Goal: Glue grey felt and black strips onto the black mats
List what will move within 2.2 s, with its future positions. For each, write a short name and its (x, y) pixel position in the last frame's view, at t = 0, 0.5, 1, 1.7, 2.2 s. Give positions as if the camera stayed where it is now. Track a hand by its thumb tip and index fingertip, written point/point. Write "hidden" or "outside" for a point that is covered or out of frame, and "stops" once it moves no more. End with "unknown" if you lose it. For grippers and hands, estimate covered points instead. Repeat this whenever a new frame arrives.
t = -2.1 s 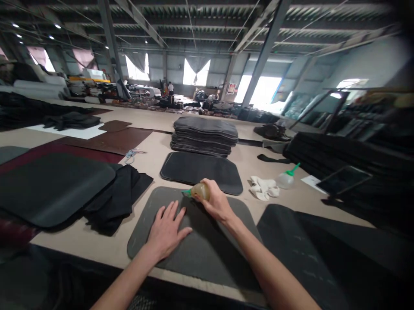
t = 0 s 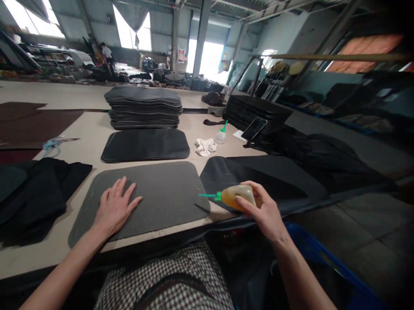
amber glue bottle with green nozzle: (237, 197) (238, 213) (152, 209) (107, 217) (181, 203)
left hand: (138, 199)/(134, 186) (142, 203)/(141, 190) (101, 197)/(109, 191) (97, 216)/(101, 210) (98, 216)/(102, 210)
right hand: (237, 197)/(241, 185) (235, 214)/(241, 200) (164, 211)/(168, 190) (106, 227)/(105, 205) (182, 207)/(179, 189)

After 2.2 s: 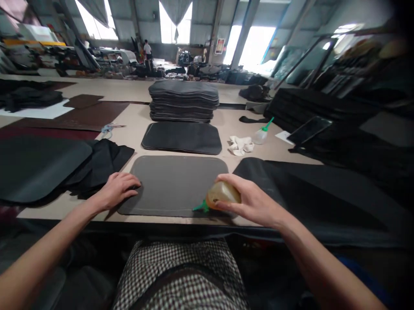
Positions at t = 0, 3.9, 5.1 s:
amber glue bottle with green nozzle: (222, 195) (239, 151) (239, 151)
black fabric strip: hidden (78, 157) (233, 186)
left hand: (138, 192)/(140, 188) (80, 155)/(81, 154) (200, 163)/(197, 169)

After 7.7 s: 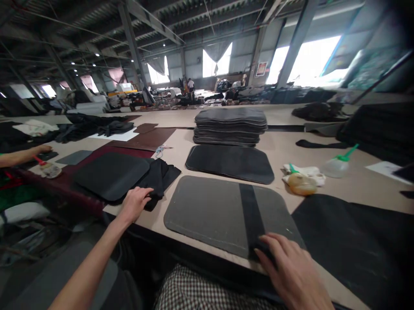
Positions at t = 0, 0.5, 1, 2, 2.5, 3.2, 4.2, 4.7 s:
black fabric strip: (154, 183) (158, 181) (207, 213) (202, 200) (198, 202) (199, 203) (234, 212) (234, 212)
black fabric sheet with printed lettering: (359, 245) (359, 245) (359, 245) (359, 245) (359, 245) (359, 245) (359, 245) outside
left hand: (149, 197)/(153, 192) (145, 183)/(151, 174) (183, 189)/(185, 188) (203, 178)/(202, 178) (203, 178)/(204, 178) (202, 184)/(204, 179) (220, 180)/(220, 173) (302, 215)/(304, 210)
right hand: (259, 249)/(260, 241) (234, 232)/(231, 213) (215, 237)/(208, 224) (203, 217)/(204, 211) (199, 217)/(201, 213) (196, 224)/(195, 221) (230, 248)/(223, 235) (398, 309)/(369, 285)

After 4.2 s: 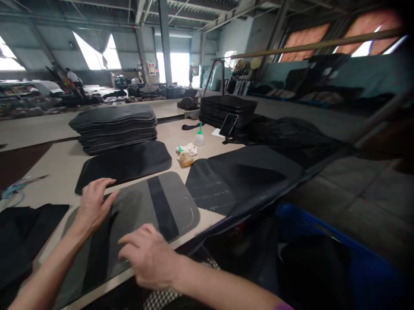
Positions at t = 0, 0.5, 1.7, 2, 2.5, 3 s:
black fabric sheet with printed lettering: (243, 177) (247, 175) (242, 184) (235, 184) (239, 180) (239, 171)
left hand: (114, 192)/(114, 183) (177, 187)/(179, 182) (198, 173)/(194, 174) (197, 176)/(194, 175) (195, 170)/(192, 171) (192, 165)/(190, 169)
right hand: (133, 262)/(123, 255) (224, 208)/(215, 204) (268, 187)/(271, 182) (276, 193)/(274, 193) (297, 180)/(294, 189) (290, 163)/(291, 173)

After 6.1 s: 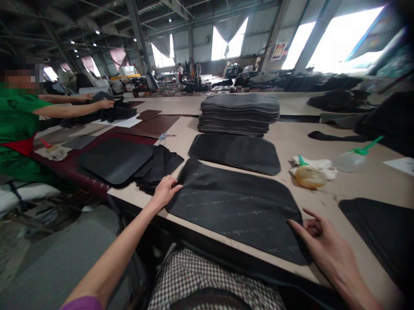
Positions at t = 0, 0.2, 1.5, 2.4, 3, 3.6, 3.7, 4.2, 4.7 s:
black fabric sheet with printed lettering: (234, 207) (235, 207) (226, 206) (225, 208) (225, 208) (222, 204) (222, 203) (226, 203) (227, 204)
left hand: (181, 186)/(176, 188) (181, 186)/(175, 188) (197, 181)/(198, 169) (195, 181)/(197, 170) (196, 180)/(197, 171) (196, 180)/(195, 169) (196, 181)/(195, 169) (215, 195)/(215, 180) (217, 199)/(219, 184)

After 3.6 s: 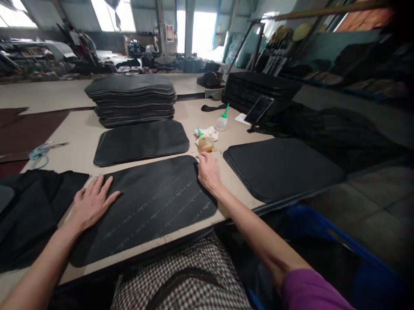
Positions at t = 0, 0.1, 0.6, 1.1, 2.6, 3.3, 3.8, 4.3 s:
left hand: (114, 194)/(110, 179) (114, 194)/(110, 179) (138, 200)/(135, 182) (143, 202)/(141, 184) (118, 187)/(114, 176) (111, 187)/(103, 176) stops
right hand: (198, 164)/(196, 157) (192, 169)/(189, 159) (176, 189)/(178, 173) (181, 208)/(178, 188) (181, 166)/(183, 157) (190, 163)/(193, 157) stops

